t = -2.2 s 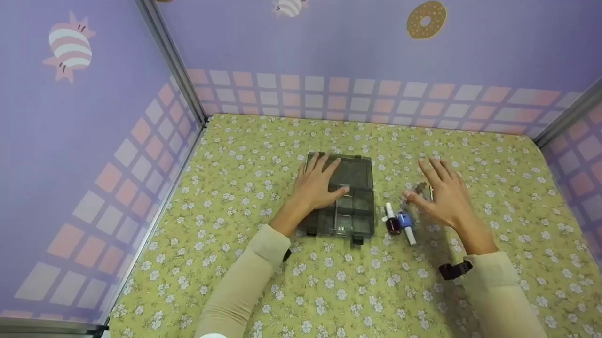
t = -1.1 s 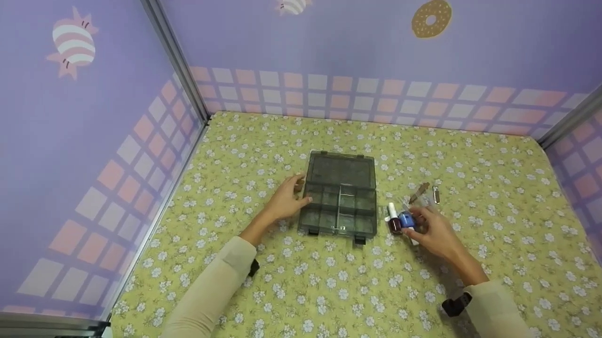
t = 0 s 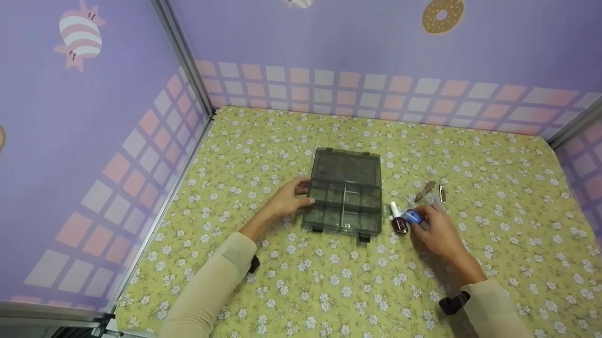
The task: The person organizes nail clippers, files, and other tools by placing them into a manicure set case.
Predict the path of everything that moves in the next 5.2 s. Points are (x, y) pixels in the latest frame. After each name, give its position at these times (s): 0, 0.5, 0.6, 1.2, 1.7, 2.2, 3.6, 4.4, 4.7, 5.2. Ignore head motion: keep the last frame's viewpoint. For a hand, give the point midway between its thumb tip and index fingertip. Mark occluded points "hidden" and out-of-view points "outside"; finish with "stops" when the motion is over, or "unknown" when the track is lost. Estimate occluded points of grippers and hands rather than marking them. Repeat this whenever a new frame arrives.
blue nail polish bottle: (415, 218) (393, 209) (385, 209) (358, 215) stops
dark red nail polish bottle: (399, 222) (399, 222) (399, 222) (399, 222) (398, 220) (397, 218) (366, 213) (364, 226) stops
right hand: (409, 214) (387, 205) (378, 205) (350, 211) (366, 205) (393, 209) (356, 210) (384, 198) (404, 201) (408, 206)

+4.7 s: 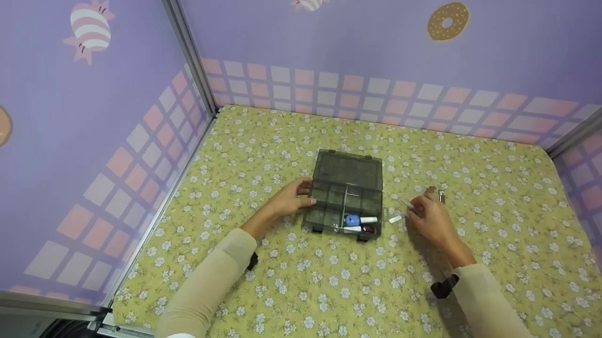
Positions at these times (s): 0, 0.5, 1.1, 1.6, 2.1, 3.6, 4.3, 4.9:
thin metal manicure tool: (410, 207) (411, 212) (404, 210) (380, 192) (354, 194) (361, 206) stops
flat metal nail file: (432, 210) (432, 210) (432, 210) (432, 210) (432, 210) (432, 210) (427, 201) (380, 191)
right hand: (404, 205) (408, 210) (408, 206) (384, 191) (358, 193) (426, 201) (421, 199) (381, 192)

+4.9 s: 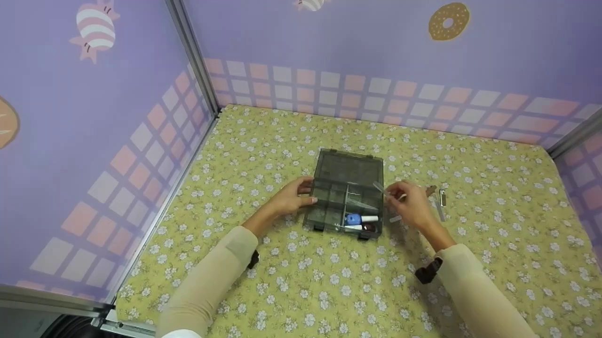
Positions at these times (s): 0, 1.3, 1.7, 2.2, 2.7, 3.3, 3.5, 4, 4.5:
flat metal nail file: (381, 190) (365, 201) stops
slim metal tweezers: (441, 212) hidden hidden (438, 207) (437, 204) (439, 207) (438, 209) (409, 199) (371, 196)
right hand: (382, 191) (394, 190) (428, 197) (435, 205) (436, 205) (435, 207) (433, 208) (408, 198) (377, 195)

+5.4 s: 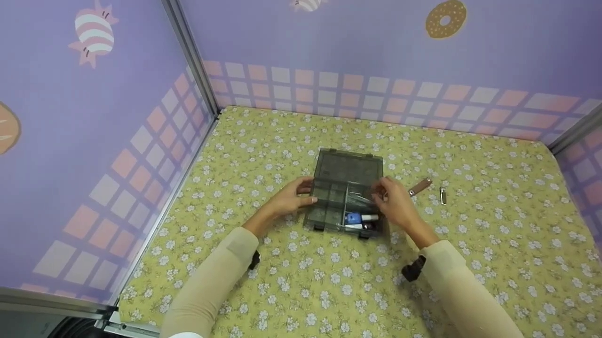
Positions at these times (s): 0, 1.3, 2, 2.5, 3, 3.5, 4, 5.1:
white-handled manicure tool: hidden (397, 216) (402, 214) (398, 193) (348, 184) (325, 185) (320, 192) (320, 192)
right hand: (368, 189) (401, 215) (405, 214) (399, 194) (352, 185) (328, 185) (341, 181) (416, 182)

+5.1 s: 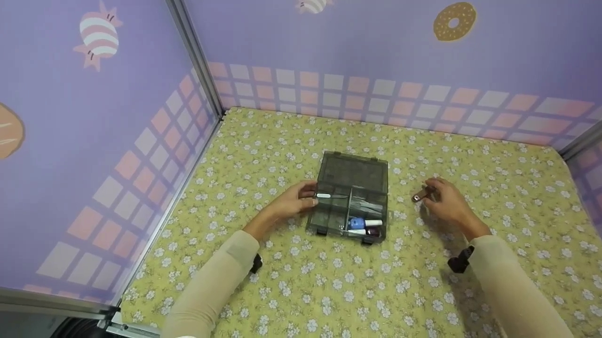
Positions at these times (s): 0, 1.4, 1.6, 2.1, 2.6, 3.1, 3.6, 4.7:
large brown nail clipper: (423, 193) (361, 190) (342, 197) (326, 212) (329, 220) stops
right hand: (421, 187) (360, 192) (342, 198) (325, 212) (335, 205) (403, 188) (442, 188) (434, 197)

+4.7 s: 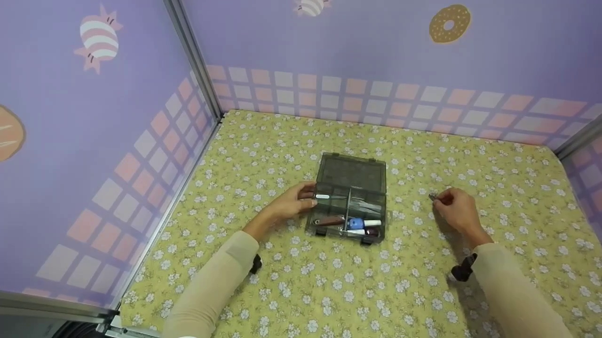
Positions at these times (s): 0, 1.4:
small silver nail clipper: (436, 197) (336, 205)
right hand: (432, 197) (335, 205)

